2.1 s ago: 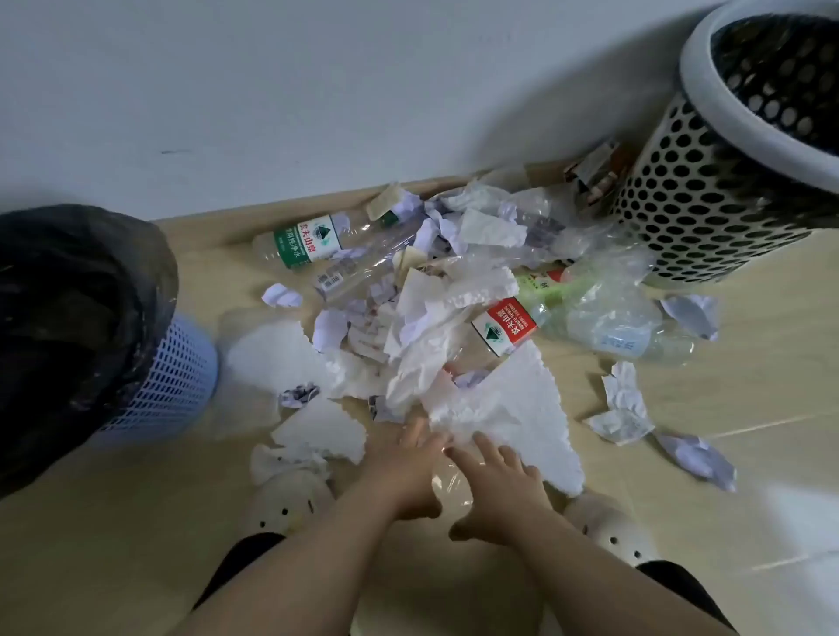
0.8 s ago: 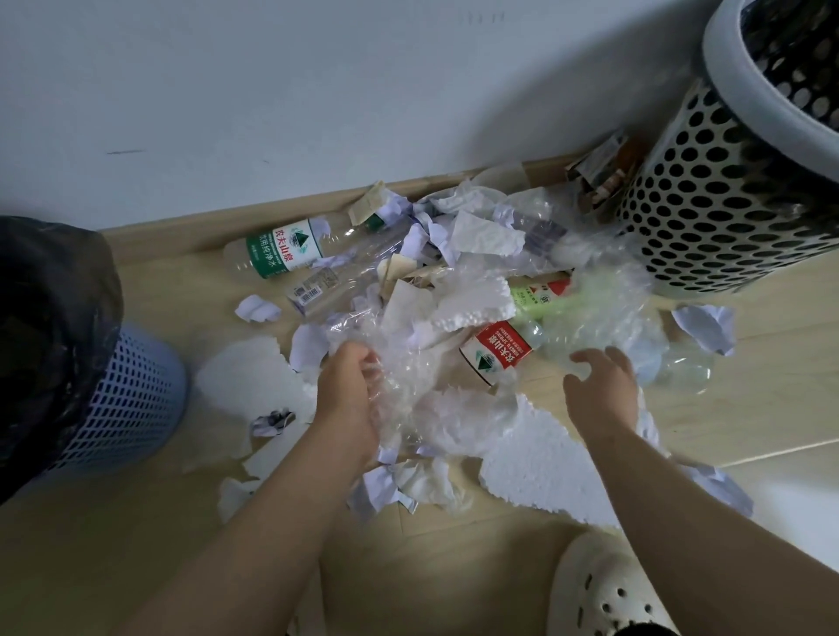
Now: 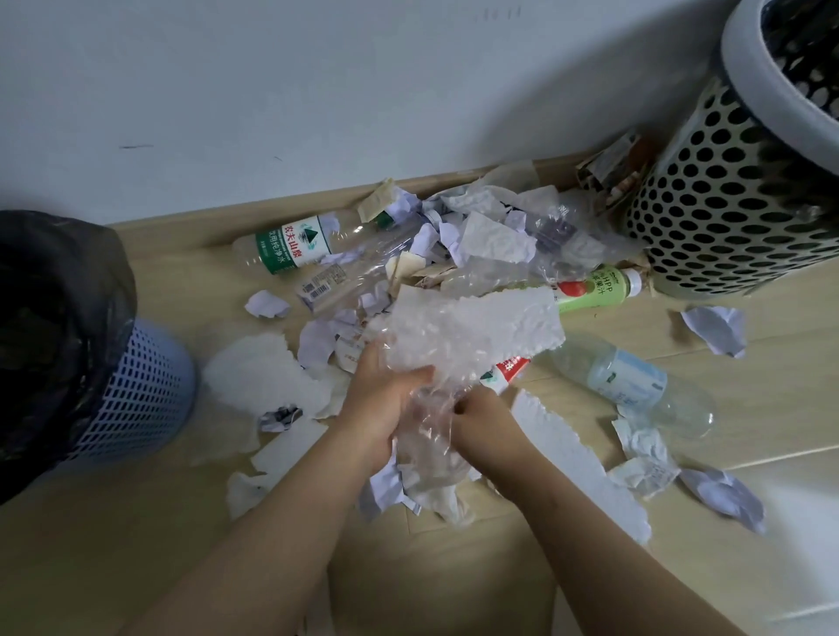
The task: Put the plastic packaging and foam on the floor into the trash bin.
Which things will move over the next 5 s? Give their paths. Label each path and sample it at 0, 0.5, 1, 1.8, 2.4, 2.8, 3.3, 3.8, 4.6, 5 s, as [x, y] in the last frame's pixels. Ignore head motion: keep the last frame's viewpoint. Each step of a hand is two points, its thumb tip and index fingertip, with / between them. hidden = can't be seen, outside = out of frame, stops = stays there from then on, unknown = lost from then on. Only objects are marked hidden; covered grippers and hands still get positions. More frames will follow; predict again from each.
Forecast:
crumpled clear plastic packaging: [430, 387] [354, 370] [365, 405] [257, 384] [257, 390] [308, 237] [190, 390] [97, 354] stops
blue bin with black liner: [68, 348] [68, 348] [68, 348] [68, 348] [76, 362] [239, 331] [209, 347] [199, 372] [91, 331] [91, 331]
rectangular white foam piece: [505, 325] [520, 321] [652, 348] stops
left hand: [436, 365]/[408, 335] [316, 334]/[301, 341] [338, 362]/[334, 374] [159, 407]/[183, 389] outside/[48, 457] [199, 561]/[162, 534] [8, 495]/[36, 489] outside [311, 474]/[317, 473] [337, 482]/[316, 433]
right hand: [422, 409]/[425, 429] [411, 439]/[427, 372] [576, 429]/[582, 413] [221, 462]/[218, 404] [187, 469]/[219, 407] [207, 311]/[259, 245] [113, 427]/[134, 364] [254, 405]/[274, 337] [403, 447]/[392, 453] [455, 497]/[470, 442]

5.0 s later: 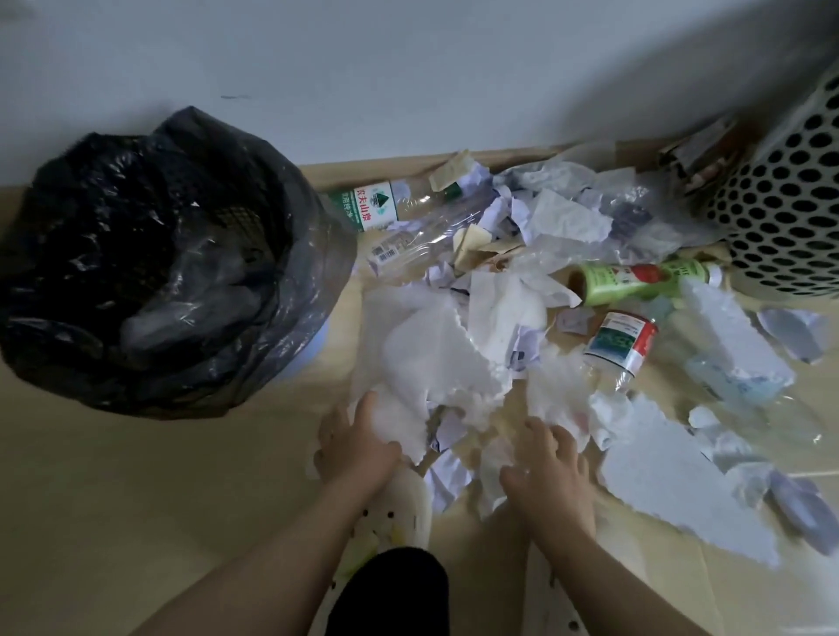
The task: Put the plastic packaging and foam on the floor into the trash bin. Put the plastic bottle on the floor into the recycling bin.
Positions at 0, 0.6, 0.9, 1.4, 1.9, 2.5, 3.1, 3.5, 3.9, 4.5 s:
large triangular white foam sheet: [675, 479] [684, 465] [609, 419] [589, 412] [601, 407] [448, 215] [141, 278] [154, 274] stops
small white foam piece: hidden [451, 397] [461, 399] [496, 383] [484, 363] [404, 264] [186, 258] [198, 259] stops
red-capped red-label bottle: [619, 345] [619, 345] [619, 345] [619, 345] [619, 345] [619, 345] [619, 345] [619, 345] [628, 422] [635, 402]
translucent plastic bag: [400, 344] [400, 344] [400, 344] [400, 344] [400, 344] [400, 344] [400, 344] [400, 344] [400, 344] [382, 340]
left hand: [393, 438]/[374, 391] [440, 391]/[401, 381] [441, 404]/[390, 370] [453, 373]/[449, 340] [432, 354]/[434, 340] [414, 289]/[409, 265] [201, 257]/[237, 276] [371, 289]/[377, 280] [458, 380]/[464, 375] [450, 393]/[457, 353]
right hand: [510, 465]/[527, 416] [604, 461]/[639, 457] [568, 427]/[574, 398] [579, 433]/[631, 419] [584, 367]/[598, 329] [474, 263]/[455, 231] [438, 283]/[430, 266] [468, 309]/[460, 301] [571, 406]/[576, 379] [571, 422]/[545, 387]

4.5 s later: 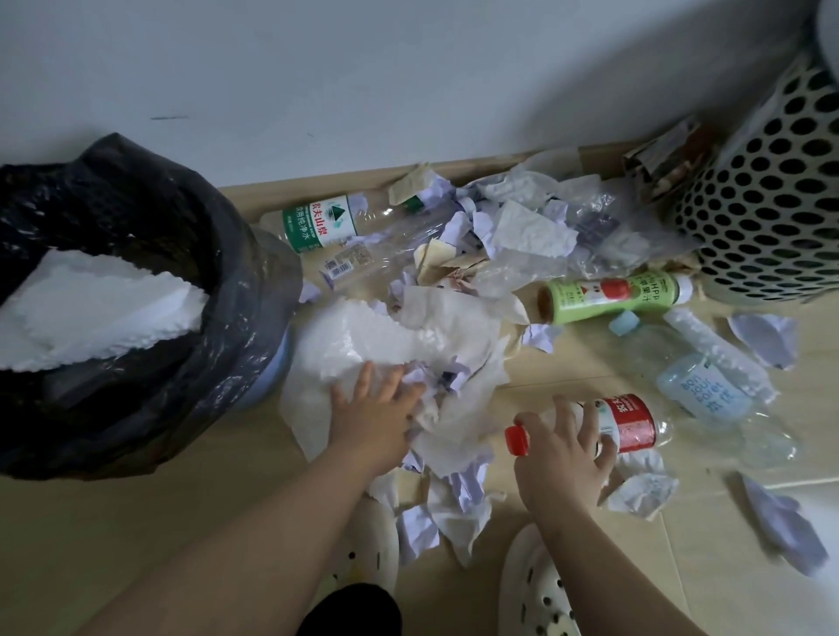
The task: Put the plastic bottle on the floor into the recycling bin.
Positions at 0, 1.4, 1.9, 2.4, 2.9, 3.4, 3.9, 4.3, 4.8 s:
red-capped red-label bottle: [600, 428] [554, 406] [555, 411] [546, 346] [534, 343] [549, 347] outside hidden hidden
clear white-capped bottle: [383, 249] [418, 301] [403, 355] [447, 305] [483, 280] [474, 305] [534, 201] outside outside
translucent plastic bag: [343, 367] hidden hidden [324, 430] stops
left hand: [415, 420]/[423, 376] [409, 318]/[396, 287] [429, 349]/[398, 301] [479, 344]/[436, 276] [515, 307]/[493, 231] [501, 325]/[493, 261] [630, 235]/[632, 106] unknown
right hand: [540, 447]/[513, 409] [519, 362]/[539, 348] [527, 361]/[546, 340] [517, 329]/[537, 293] [496, 336]/[507, 307] [518, 324]/[535, 299] [675, 246]/[714, 213] unknown

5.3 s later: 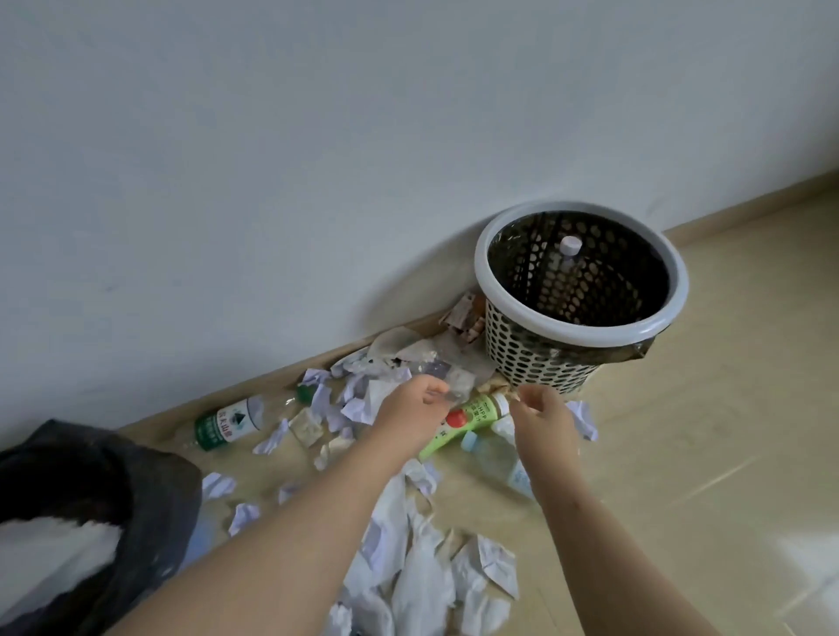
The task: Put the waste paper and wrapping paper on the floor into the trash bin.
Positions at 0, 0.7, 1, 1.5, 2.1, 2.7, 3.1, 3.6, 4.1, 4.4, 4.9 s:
rounded jagged white foam piece: [261, 607] [261, 607] [261, 607] [260, 569] [284, 574] [287, 580] [273, 551] [246, 538] [254, 512] [229, 505] [216, 536]
translucent plastic bag: [214, 611] [214, 611] [214, 611] [285, 557] [325, 540] [256, 533] stops
white tissue sheet: [361, 530] [361, 530] [361, 530] [390, 489] [403, 501] [403, 501] [403, 501] [422, 483] [355, 553] [368, 492] [389, 476]
left hand: [445, 394]/[451, 387] [348, 600]/[356, 548] [340, 620]/[306, 557] [333, 561]/[334, 529] [327, 581]/[316, 545] [344, 609]/[333, 548] [315, 531]/[295, 518] [286, 529]/[280, 527] [292, 516]/[287, 513] [254, 504]/[249, 505] [242, 529]/[237, 526]
right hand: [519, 400]/[515, 384] [453, 579]/[459, 547] outside/[402, 555] [405, 538]/[402, 525] [362, 586]/[369, 538] [357, 596]/[380, 551] [367, 546]/[369, 531] [396, 534]/[399, 481] [357, 515]/[345, 502] [405, 446]/[402, 434] [380, 604]/[350, 561]

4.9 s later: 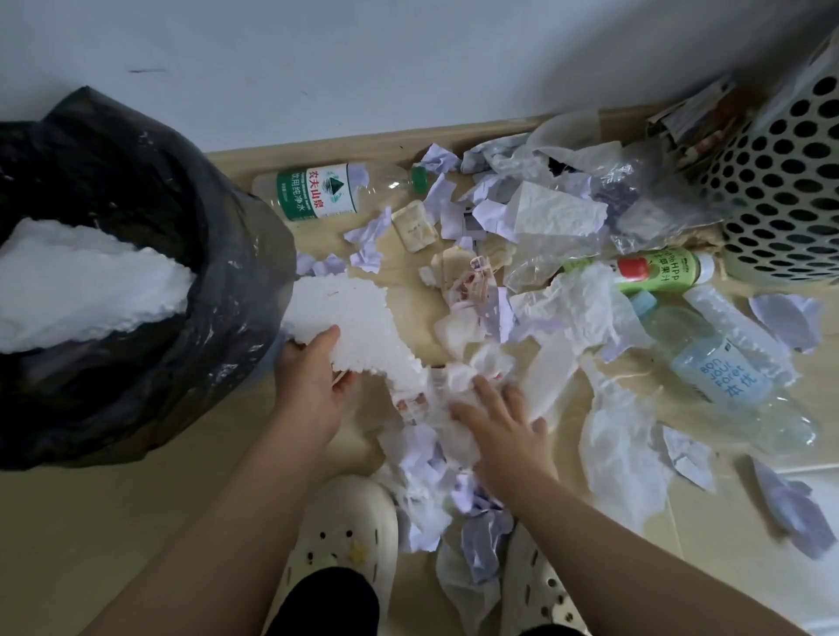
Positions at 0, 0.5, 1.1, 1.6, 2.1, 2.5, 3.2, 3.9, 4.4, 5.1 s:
rounded jagged white foam piece: [347, 325] [354, 324] [387, 295] [402, 304] [346, 336] [343, 366] [339, 354] [398, 375] [380, 333] hidden
clear plastic film wrapper: [603, 216] [603, 216] [543, 248] stops
crumpled white paper: [465, 400] [454, 372] [471, 424] [471, 424] [471, 424] [566, 405] [609, 403] [537, 409] [540, 380] hidden
left hand: [334, 325]/[326, 320] [345, 324]/[333, 321] [373, 291]/[365, 285] [382, 298]/[374, 283] [334, 321]/[317, 316] [326, 362]/[319, 358] [316, 352]/[307, 351] [378, 367]/[379, 370] [357, 330]/[350, 319] unknown
right hand: [479, 451]/[449, 397] [458, 345]/[476, 321] [450, 334]/[447, 293] [518, 294]/[514, 269] [443, 392]/[442, 393] [485, 419]/[478, 404] [524, 412]/[515, 386] [543, 429]/[567, 373] [603, 298]/[587, 308] outside

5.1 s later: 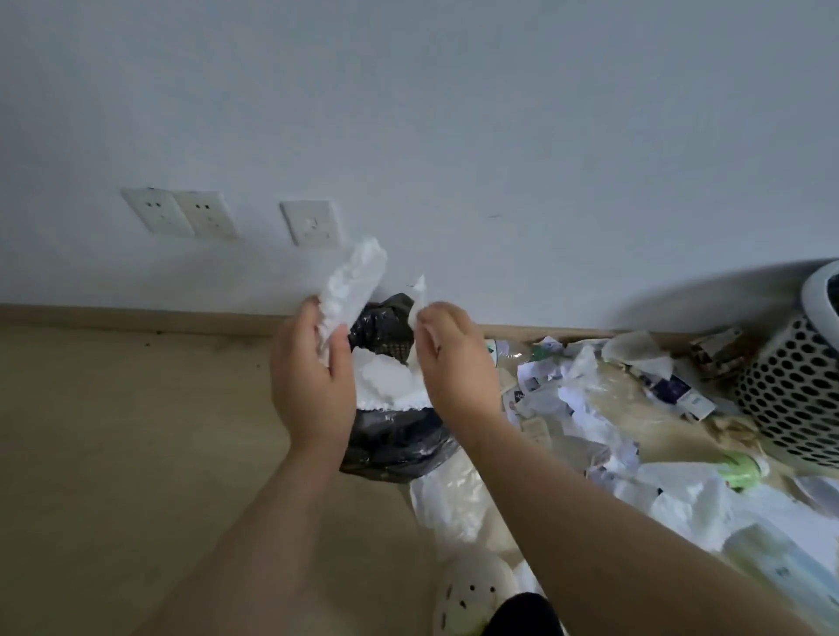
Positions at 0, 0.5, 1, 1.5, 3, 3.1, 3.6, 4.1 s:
rounded jagged white foam piece: [349, 291] [395, 409] stops
crumpled lavender paper: outside outside outside outside [583, 621] [587, 596] [600, 586] [605, 572]
small crumpled lavender paper: [596, 581] [596, 581] [596, 581] [596, 581] [555, 532] [558, 536] [555, 537] [561, 533]
left hand: [334, 325]/[324, 296] [403, 436]/[400, 411] [509, 391]/[520, 388] [587, 575]/[584, 549] [543, 615]/[553, 552] [543, 619]/[560, 557] outside [557, 577]/[569, 550]
right hand: [413, 327]/[411, 316] [439, 400]/[434, 387] [556, 448]/[552, 435] [693, 592]/[687, 579] outside/[596, 628] [602, 629]/[604, 603] [625, 585]/[623, 580] [617, 589]/[625, 593]

